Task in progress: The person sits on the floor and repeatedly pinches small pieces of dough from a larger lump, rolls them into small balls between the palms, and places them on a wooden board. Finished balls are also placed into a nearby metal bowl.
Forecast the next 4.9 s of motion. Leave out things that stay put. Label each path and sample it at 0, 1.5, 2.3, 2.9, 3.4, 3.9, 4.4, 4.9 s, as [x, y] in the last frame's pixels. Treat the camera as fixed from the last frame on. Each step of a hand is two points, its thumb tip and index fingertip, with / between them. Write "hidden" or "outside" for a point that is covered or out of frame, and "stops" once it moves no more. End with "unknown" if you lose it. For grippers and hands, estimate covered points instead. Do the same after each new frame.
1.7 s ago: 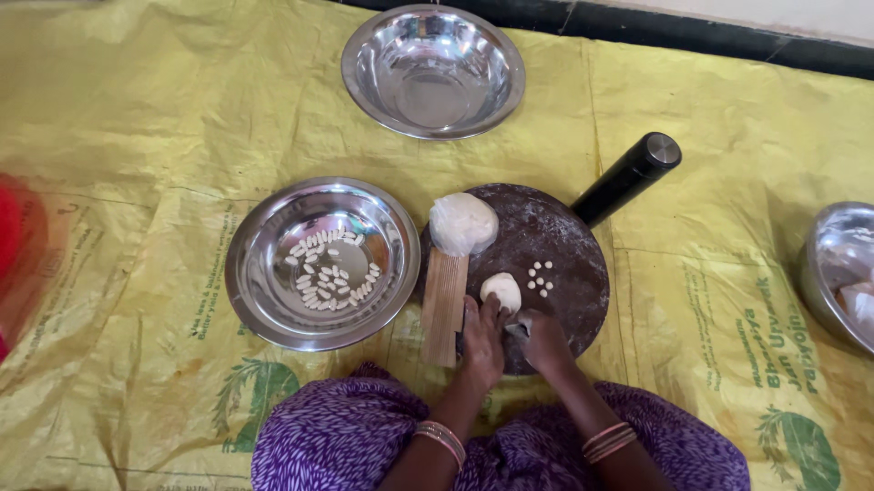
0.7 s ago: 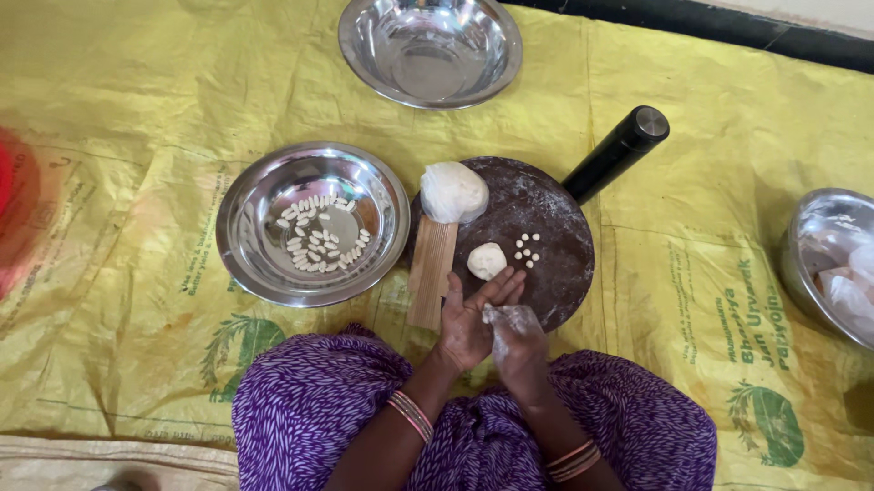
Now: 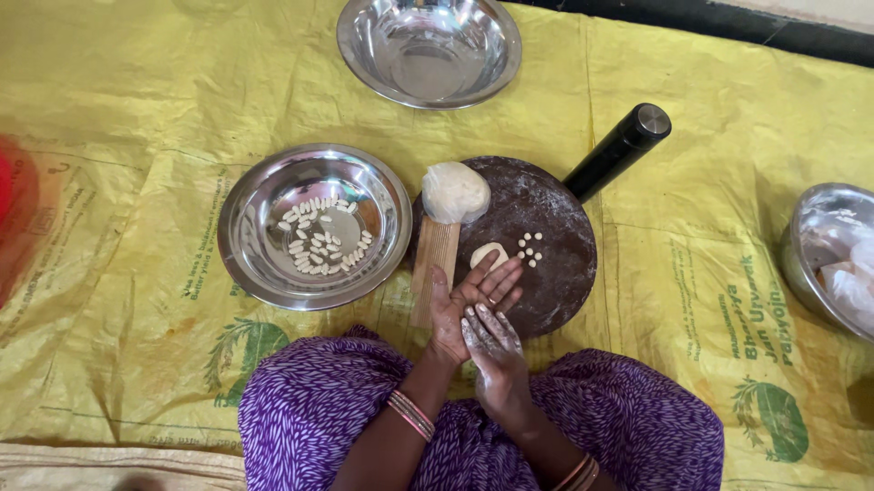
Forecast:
left hand: [429, 265]/[499, 252] [416, 265]/[477, 248] [428, 253]/[492, 235] [425, 263]/[470, 253] [428, 266]/[466, 261] [445, 277]/[472, 277] [464, 270]/[478, 273] [445, 266]/[478, 266]
right hand: [472, 338]/[465, 324] [487, 323]/[466, 294] [492, 311]/[468, 297] [503, 288]/[499, 275] [557, 240]/[561, 236] [495, 273]/[496, 263] [496, 272]/[496, 258] [485, 297]/[485, 292]

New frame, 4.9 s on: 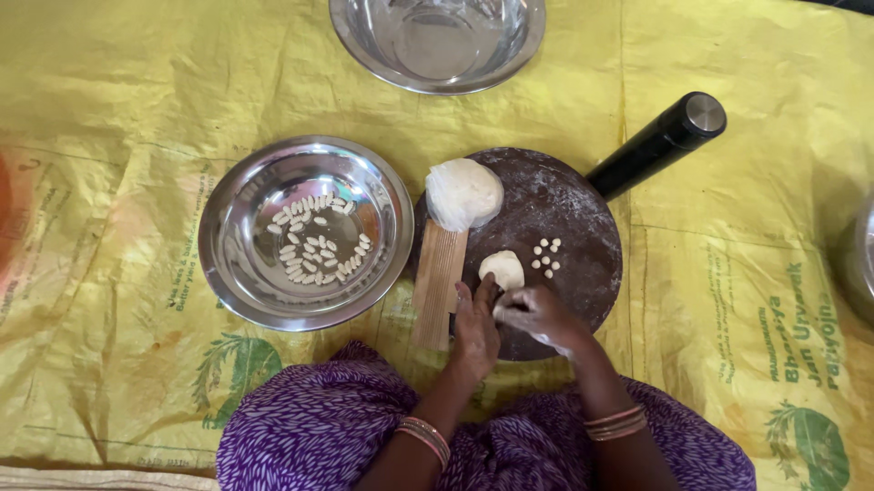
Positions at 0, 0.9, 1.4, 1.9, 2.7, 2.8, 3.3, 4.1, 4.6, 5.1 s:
tiny dough ball: hidden [490, 390] hidden hidden hidden hidden hidden hidden [548, 341] [555, 341]
left hand: [452, 283]/[490, 277] [449, 315]/[534, 293] [485, 324]/[539, 312] [482, 310]/[524, 291] [491, 301]/[522, 292] [458, 286]/[504, 275] [489, 306]/[526, 289] [442, 288]/[505, 271] [533, 324]/[544, 294] [553, 346]/[570, 334]
right hand: [497, 315]/[497, 308] [538, 417]/[519, 377] [505, 388]/[514, 345] [501, 394]/[495, 348] [485, 406]/[497, 331] [486, 412]/[490, 338] [476, 422]/[505, 341] [506, 363]/[497, 356] [551, 349]/[567, 318] [568, 341]/[592, 300]

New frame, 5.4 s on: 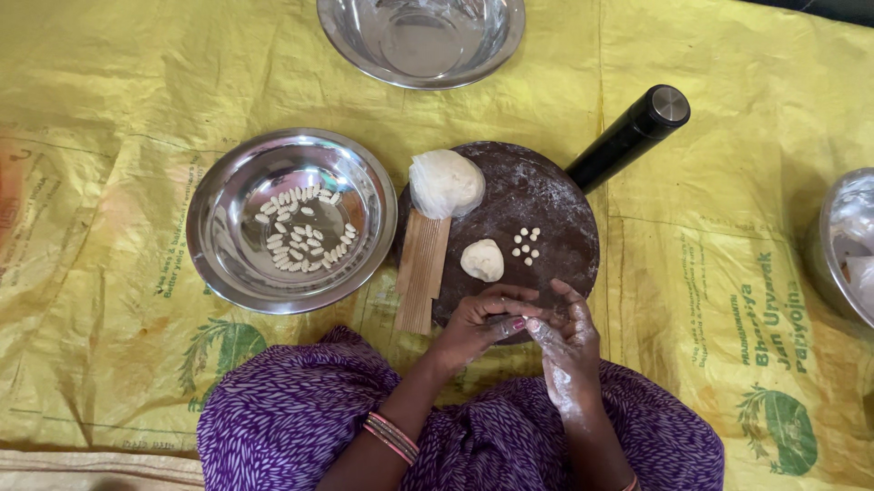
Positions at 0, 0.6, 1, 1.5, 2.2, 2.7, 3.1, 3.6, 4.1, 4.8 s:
tiny dough ball: [526, 319] [522, 318] [531, 318] hidden hidden [475, 328] [480, 336] [519, 293] [548, 260] [548, 260]
left hand: [524, 325]/[537, 311] [520, 312]/[519, 311] [504, 289]/[509, 285] [417, 272]/[480, 258] [435, 288]/[499, 277] [417, 272]/[485, 256] [432, 275]/[499, 266] [490, 304]/[487, 290] [495, 298]/[493, 300] [484, 308]/[480, 296]
right hand: [534, 321]/[555, 284] [531, 323]/[549, 290] [550, 320]/[552, 290] [449, 395]/[475, 327] [463, 365]/[483, 310] [491, 346]/[481, 325] [481, 342]/[489, 317] [549, 257]/[557, 245] [545, 285]/[547, 273] [503, 276]/[502, 268]

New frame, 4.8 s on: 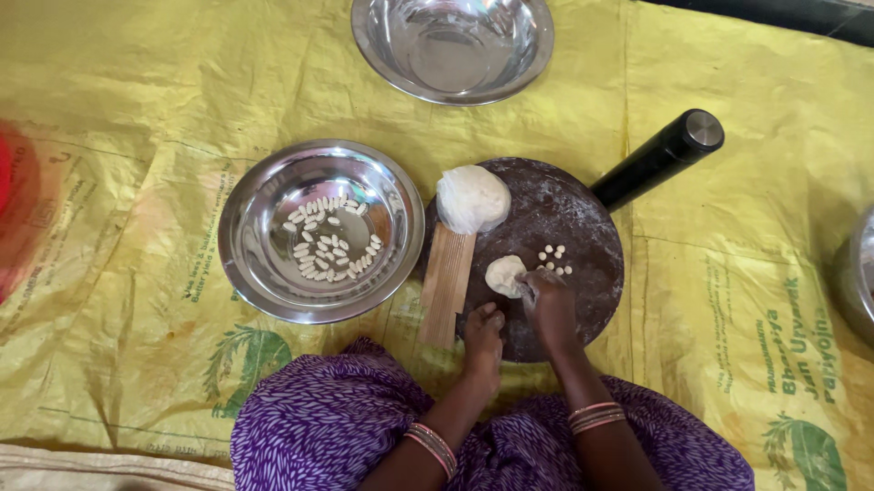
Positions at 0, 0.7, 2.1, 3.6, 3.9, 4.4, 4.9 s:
tiny dough ball: hidden hidden [551, 342] [543, 324] [543, 330] [545, 345] [545, 347]
left hand: [500, 317]/[495, 304] [471, 288]/[493, 281] [546, 344]/[546, 346] [513, 317]/[521, 306] [519, 319]/[521, 307] [539, 350]/[560, 332] [548, 345]/[556, 331]
right hand: [521, 286]/[520, 277] [515, 299]/[516, 286] [552, 363]/[553, 336] [549, 316]/[538, 313] [552, 328]/[552, 320] [550, 335]/[550, 316] [548, 339]/[551, 314]

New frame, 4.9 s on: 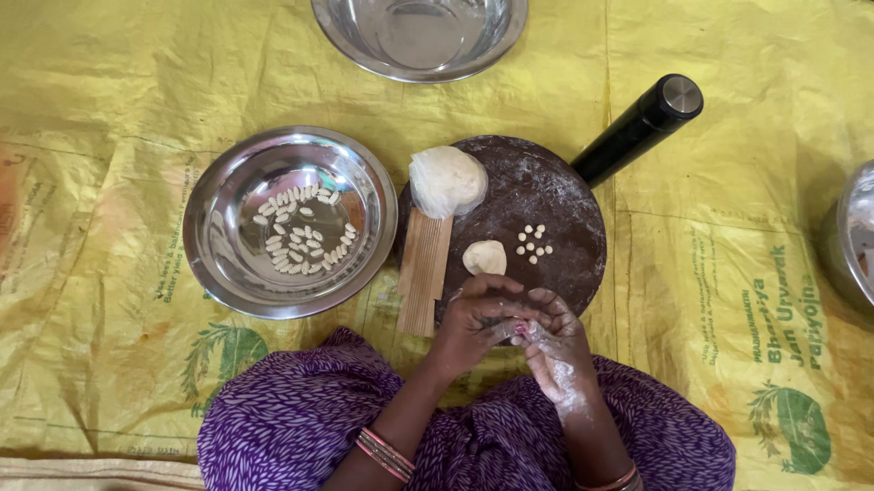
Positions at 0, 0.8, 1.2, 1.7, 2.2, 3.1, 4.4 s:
tiny dough ball: [524, 329] hidden hidden hidden [471, 326] [500, 321] [551, 269]
left hand: [527, 326]/[534, 312] [413, 269]/[482, 265] [421, 279]/[494, 276] [397, 281]/[454, 264] [414, 286]/[476, 276] [414, 271]/[454, 266] [484, 304]/[479, 301]
right hand: [529, 320]/[532, 294] [464, 340]/[468, 331] [447, 344]/[448, 299] [450, 361]/[460, 308] [474, 370]/[474, 295] [495, 325]/[498, 310] [485, 317]/[487, 301]

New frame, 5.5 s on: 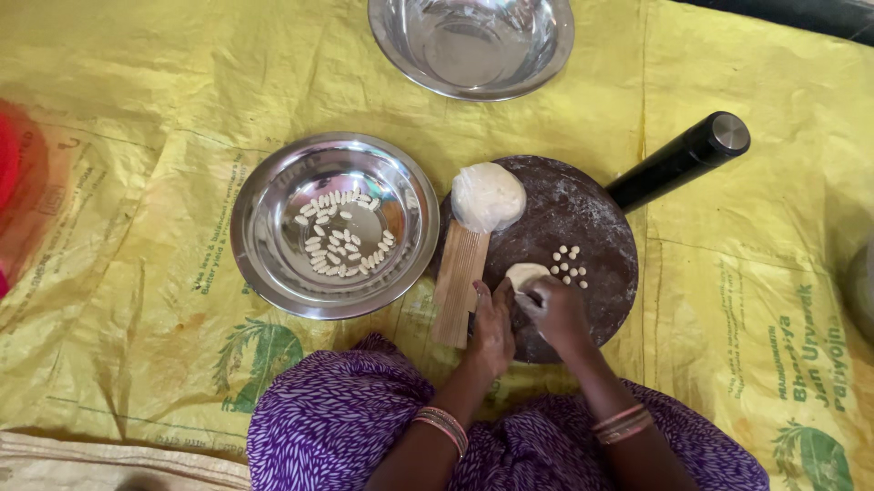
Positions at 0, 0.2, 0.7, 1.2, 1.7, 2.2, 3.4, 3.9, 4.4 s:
small dough lump: [526, 277] [534, 294] [523, 307] [517, 295] [516, 286] stops
tiny dough piece: hidden hidden [535, 317] [586, 309] [567, 333] [545, 327] [542, 322] [549, 325] [552, 323]
left hand: [474, 278]/[508, 280] [475, 282]/[511, 276] [526, 321]/[528, 286] [515, 313]/[502, 275] [522, 317]/[513, 274] [534, 332]/[541, 315] [532, 321]/[532, 301] [527, 325]/[534, 306] [527, 326]/[533, 308]
right hand: [521, 298]/[524, 291] [535, 311]/[537, 303] [538, 316]/[532, 312] [605, 313]/[598, 310] [573, 330]/[582, 315] [554, 329]/[566, 309] [552, 325]/[545, 320] [550, 330]/[552, 317] [554, 329]/[557, 314]

